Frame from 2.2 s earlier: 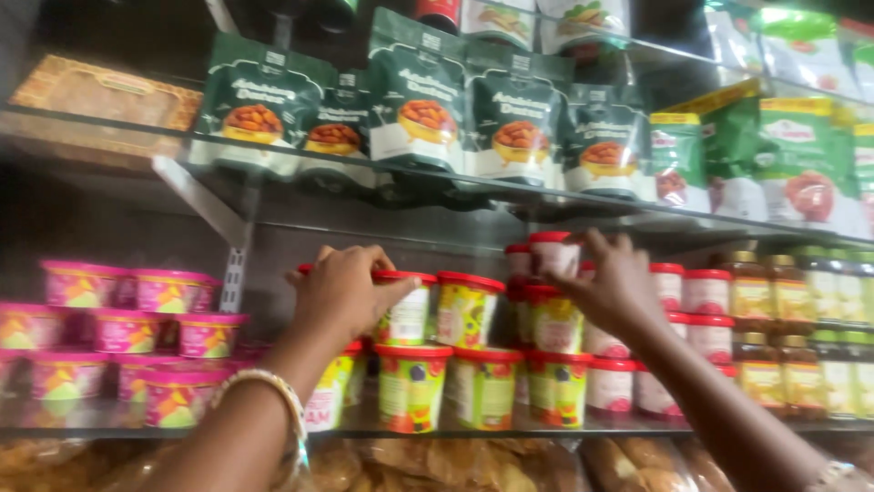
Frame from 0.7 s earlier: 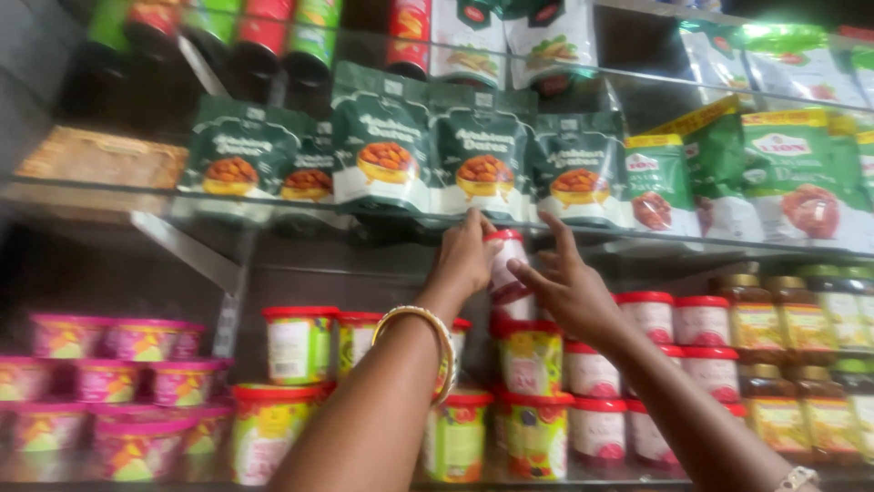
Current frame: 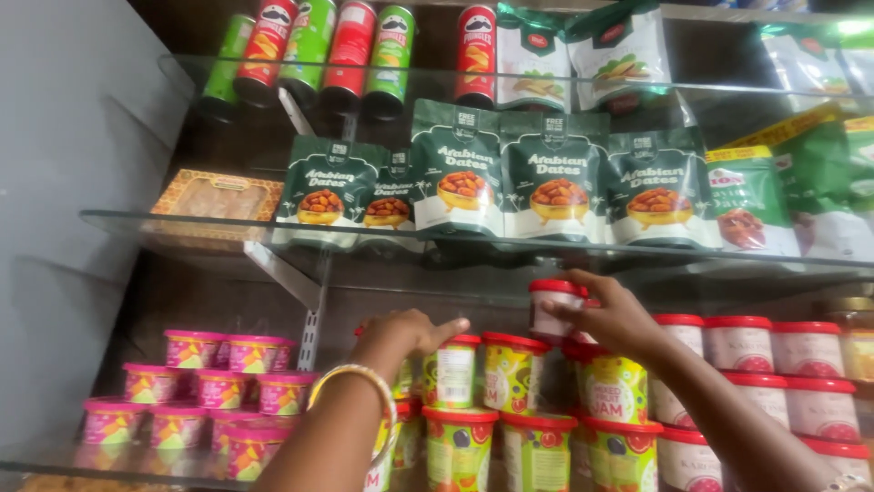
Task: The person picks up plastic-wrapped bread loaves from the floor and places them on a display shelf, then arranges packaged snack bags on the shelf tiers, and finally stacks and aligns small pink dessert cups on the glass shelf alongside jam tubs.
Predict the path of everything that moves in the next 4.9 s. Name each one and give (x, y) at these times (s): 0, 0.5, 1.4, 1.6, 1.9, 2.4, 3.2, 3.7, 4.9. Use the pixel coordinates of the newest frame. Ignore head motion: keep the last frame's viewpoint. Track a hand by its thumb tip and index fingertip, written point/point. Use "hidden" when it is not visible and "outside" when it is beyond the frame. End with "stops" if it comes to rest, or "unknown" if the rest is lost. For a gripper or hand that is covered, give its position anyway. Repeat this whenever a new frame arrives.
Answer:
white tub with red lid: (554, 309) (622, 282) (637, 297) (622, 309) (593, 308) (602, 308) stops
yellow-green jam tub with red lid: (394, 362) (394, 362) (394, 362) (394, 362) (394, 362) (391, 367) (375, 360) (376, 359) (374, 352)
yellow-green jam tub with red lid: (452, 370) (452, 370) (452, 370) (452, 370) (452, 370) (452, 370) (452, 370) (438, 372) (425, 373)
left hand: (466, 324)/(421, 325) (489, 310)/(449, 306) (632, 354)/(587, 336) (603, 335)/(536, 310) (502, 298)/(452, 308) (428, 331)/(364, 293) (413, 364)/(347, 342) (414, 353)/(338, 336) (399, 355)/(348, 314)
right hand: (549, 305)/(562, 278) (617, 271)/(624, 248) (635, 277)/(652, 262) (615, 292)/(627, 277) (586, 302)/(600, 280) (498, 348)/(518, 336) (489, 365)/(511, 346) (412, 356)/(434, 336) (408, 334)/(423, 328)

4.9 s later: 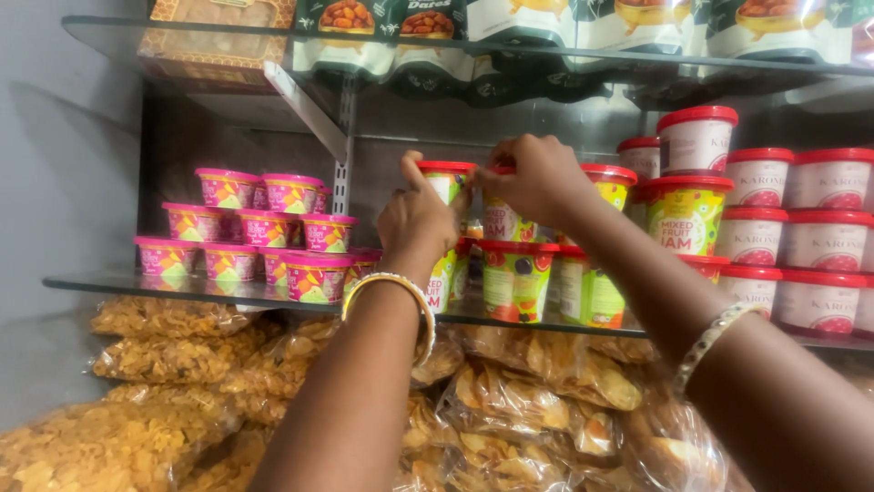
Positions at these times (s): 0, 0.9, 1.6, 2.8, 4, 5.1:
left hand: (466, 199)/(406, 155) (479, 226)/(374, 171) (483, 223)/(418, 195) (467, 261)/(397, 205) (466, 266)/(390, 207) (447, 225)/(391, 217)
right hand: (481, 173)/(495, 168) (418, 171)/(440, 158) (448, 172)/(429, 156) (404, 160)/(426, 155) (439, 168)/(435, 154) (401, 153)/(412, 151)

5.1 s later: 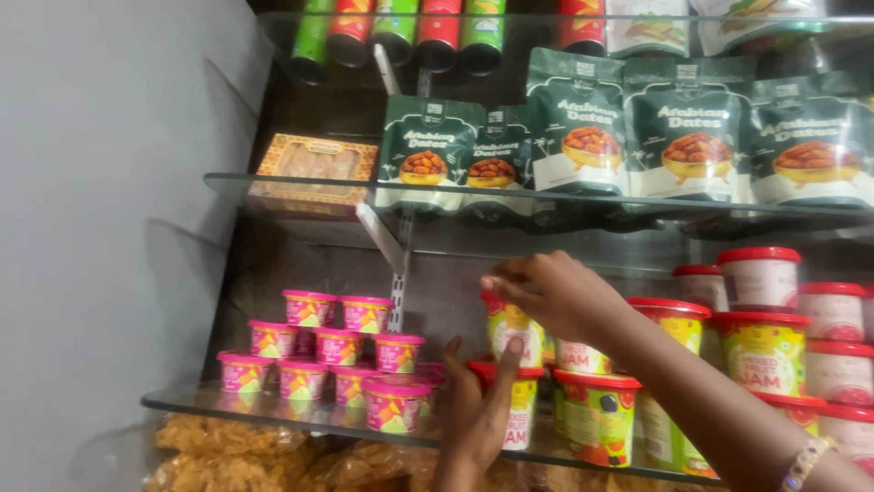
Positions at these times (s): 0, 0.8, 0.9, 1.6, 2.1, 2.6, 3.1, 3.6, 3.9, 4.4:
small pink dessert cup: (393, 406) (383, 412) (381, 415) (367, 387) (367, 268) (357, 280) (280, 396) (210, 383) (219, 385) (219, 385)
small pink dessert cup: (310, 309) (310, 309) (310, 309) (310, 309) (310, 309) (310, 309) (310, 309) (310, 309) (310, 309) (274, 306)
left hand: (520, 354)/(456, 339) (394, 440)/(326, 367) (394, 447)/(328, 370) (362, 440)/(354, 417) (315, 364)/(313, 362) (289, 330)/(229, 322) (260, 327)/(224, 344) (198, 301)/(242, 342) (204, 312)/(218, 343) (225, 313)/(227, 340)
right hand: (482, 290)/(486, 283) (352, 389)/(372, 377) (353, 407)/(369, 383) (338, 385)/(376, 363) (349, 265)/(396, 247) (342, 275)/(384, 255) (251, 385)/(283, 376) (187, 368)/(209, 369) (213, 336)/(232, 348) (266, 297)/(264, 286)

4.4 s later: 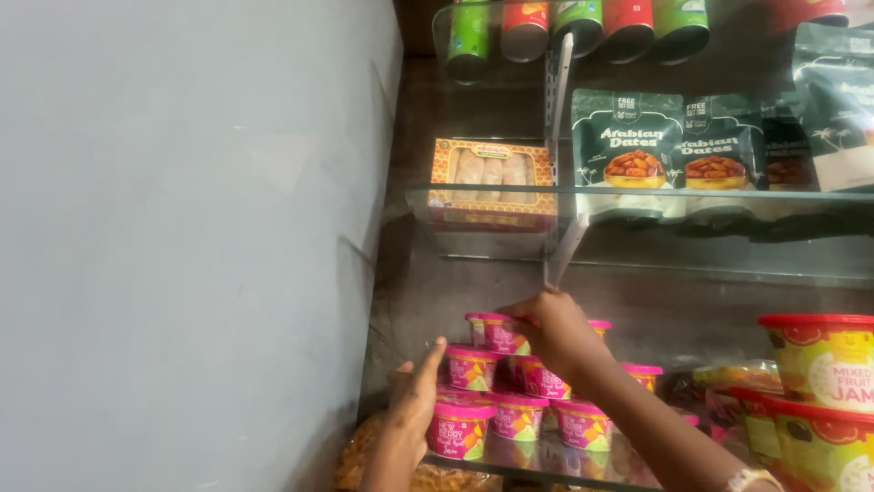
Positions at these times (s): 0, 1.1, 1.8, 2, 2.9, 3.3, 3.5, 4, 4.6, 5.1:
small pink dessert cup: (505, 333) (562, 449) (590, 456) (627, 460) stops
small pink dessert cup: (593, 333) (593, 333) (593, 333) (593, 333) (611, 335) (655, 362) (677, 414) (676, 461) (676, 454) (710, 469)
left hand: (439, 341)/(415, 368) (455, 349)/(436, 352) (514, 359)/(497, 364) (604, 333)/(580, 317) (624, 329)/(596, 312) (665, 359)/(632, 335) (691, 411)/(652, 386) (663, 466)/(635, 419) (658, 447)/(639, 410) (680, 419)/(651, 413)
right hand: (508, 325)/(495, 311) (569, 429)/(559, 419) (602, 411)/(596, 413) (611, 412)/(615, 396) (641, 325)/(640, 288) (676, 347)/(656, 334) (702, 399)/(679, 384) (704, 448)/(684, 424) (687, 459)/(685, 412) (732, 416)/(721, 403)

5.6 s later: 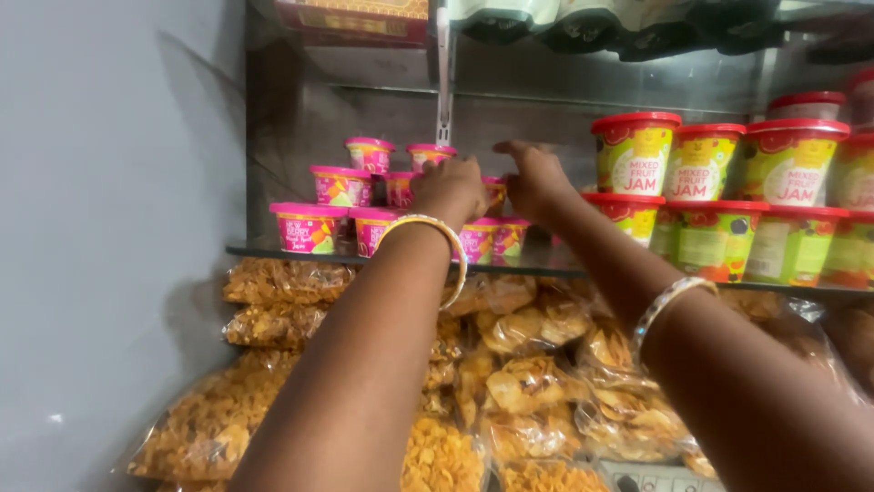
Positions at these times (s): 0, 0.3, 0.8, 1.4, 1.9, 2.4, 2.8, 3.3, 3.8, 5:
small pink dessert cup: (490, 195) (491, 199) (517, 203) (540, 246) (536, 245) (543, 235) (542, 250) (544, 249) (534, 247) (534, 247)
left hand: (475, 204)/(469, 174) (479, 205)/(470, 179) (475, 179)/(469, 184) (514, 215)/(492, 208) (527, 222)/(518, 217) (550, 223)/(535, 211) (514, 261)/(518, 218) (498, 268)/(527, 216) (453, 208)/(418, 215) (359, 212)/(338, 161)
right hand: (515, 176)/(502, 139) (491, 201)/(486, 182) (525, 187)/(522, 185) (560, 234)/(562, 234) (555, 238)/(554, 224) (561, 239)/(546, 207) (572, 254)/(560, 224) (557, 248)/(560, 223) (509, 215)/(534, 209) (402, 214)/(407, 181)

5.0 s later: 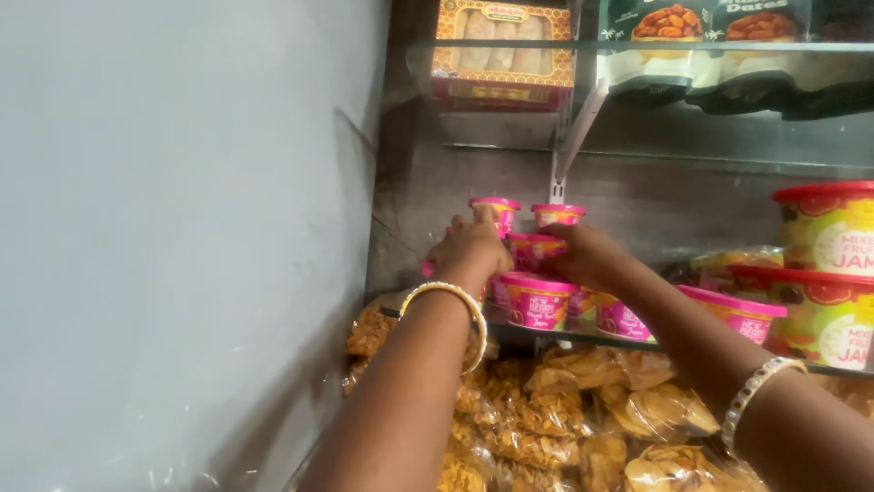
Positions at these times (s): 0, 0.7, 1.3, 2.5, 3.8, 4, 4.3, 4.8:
small pink dessert cup: hidden (504, 242) (496, 258) (500, 252) (475, 246) stops
small pink dessert cup: (541, 253) (549, 254) (561, 259) (567, 262) stops
left hand: (505, 267)/(482, 215) (498, 240)/(487, 211) (506, 258)/(477, 235) (514, 276)/(467, 231) (572, 230)/(557, 242) (566, 231)/(556, 240) (563, 227)/(550, 232) (575, 220)/(553, 191)
right hand: (540, 270)/(542, 236) (558, 247)/(548, 234) (577, 252)/(569, 243) (579, 256)/(577, 244) (610, 246)/(597, 237) (577, 268)/(565, 236) (556, 242)/(552, 197) (595, 210)/(576, 197)

